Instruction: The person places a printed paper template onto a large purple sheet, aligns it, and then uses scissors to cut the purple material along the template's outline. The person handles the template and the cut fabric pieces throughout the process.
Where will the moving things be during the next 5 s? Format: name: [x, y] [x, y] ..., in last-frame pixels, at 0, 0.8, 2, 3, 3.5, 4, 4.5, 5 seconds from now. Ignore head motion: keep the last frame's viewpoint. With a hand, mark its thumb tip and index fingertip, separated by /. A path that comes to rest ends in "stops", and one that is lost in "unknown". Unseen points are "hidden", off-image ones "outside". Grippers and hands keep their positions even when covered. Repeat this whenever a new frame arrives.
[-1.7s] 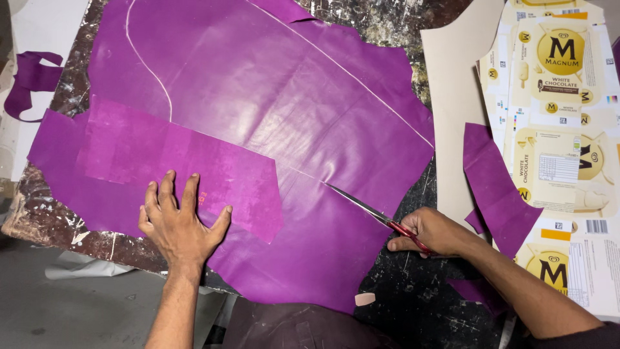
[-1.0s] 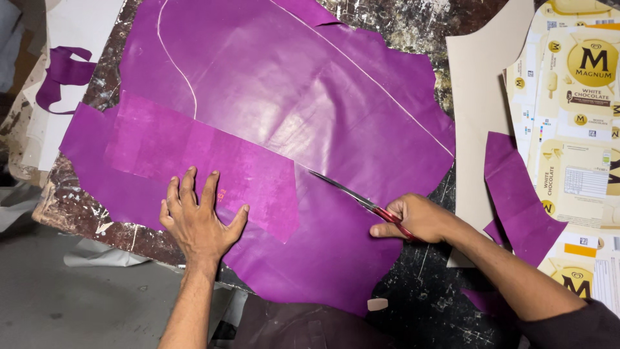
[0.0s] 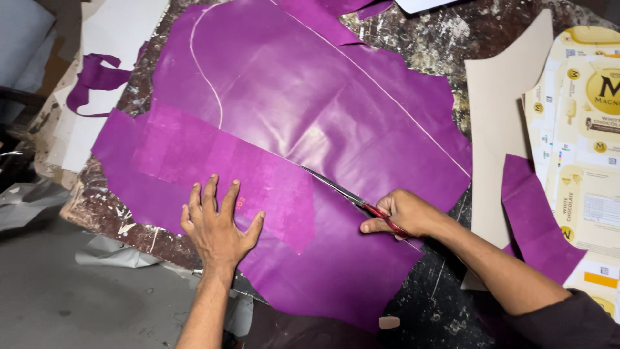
red-handled scissors: [362, 204] [322, 177] [287, 158] [313, 286] [325, 346] [349, 338] [336, 298] [265, 180]
large purple leather sheet: [305, 157] [306, 157] [315, 156] [424, 170] [424, 170] [350, 154] [311, 164] [290, 146]
magenta pointed template piece: [228, 176] [232, 177] [234, 178] hidden hidden [294, 174] [247, 164] [237, 155]
right hand: [361, 231]/[389, 231] [323, 202]/[356, 200] [285, 184]/[316, 180] [344, 262]/[350, 258] outside outside [314, 316]/[324, 324] [242, 202]/[278, 214]

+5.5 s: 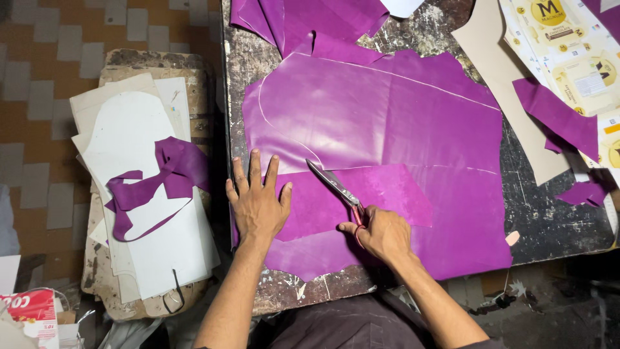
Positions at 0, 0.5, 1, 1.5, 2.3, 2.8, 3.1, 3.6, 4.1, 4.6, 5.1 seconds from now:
red-handled scissors: [351, 200] [341, 202] [341, 207] [342, 188] [337, 169] [323, 160] [321, 163] [310, 163] [296, 164] [276, 166] [260, 155]
magenta pointed template piece: [349, 200] [349, 199] [353, 203] [354, 205] [344, 212] [337, 210] [342, 206] stops
left hand: [288, 185]/[274, 157] [302, 177]/[292, 147] [300, 176]/[290, 151] [300, 178]/[287, 149] [299, 179]/[278, 151] [279, 172]/[258, 147] [260, 151]/[246, 138] [259, 153]/[250, 145] [253, 149]/[250, 148] [248, 154]/[246, 151] [240, 155]/[242, 153]
right hand: [341, 228]/[368, 228] [340, 222]/[357, 238] [338, 226]/[357, 242] [343, 206]/[364, 216] [342, 192]/[366, 190] [327, 181]/[349, 182] [323, 186]/[345, 187] [306, 188]/[332, 193] [288, 182]/[312, 193] [267, 174]/[282, 195] [253, 166]/[259, 188]

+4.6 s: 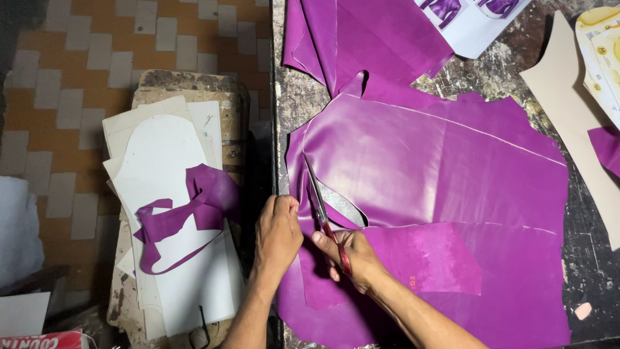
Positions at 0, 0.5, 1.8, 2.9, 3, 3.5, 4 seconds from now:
red-handled scissors: [325, 223] [308, 210] [293, 187] [590, 325] [590, 315] [606, 331] outside
large purple leather sheet: [428, 221] [425, 219] [423, 222] [401, 265] [405, 270] outside outside
magenta pointed template piece: [392, 262] [392, 262] [392, 262] [357, 254] [361, 253] hidden hidden
sleeve-shaped purple leather piece: hidden hidden hidden [339, 144] [339, 144] [339, 144] [308, 140]
left hand: [295, 207]/[292, 203] [286, 209]/[288, 206] [272, 214]/[282, 219] [303, 266]/[263, 232] [310, 272]/[281, 240] outside [507, 234]/[519, 214]
right hand: [315, 233]/[330, 255] [301, 223]/[305, 247] [284, 192]/[281, 217] [562, 330]/[552, 342] [564, 325]/[555, 334] [597, 348]/outside outside

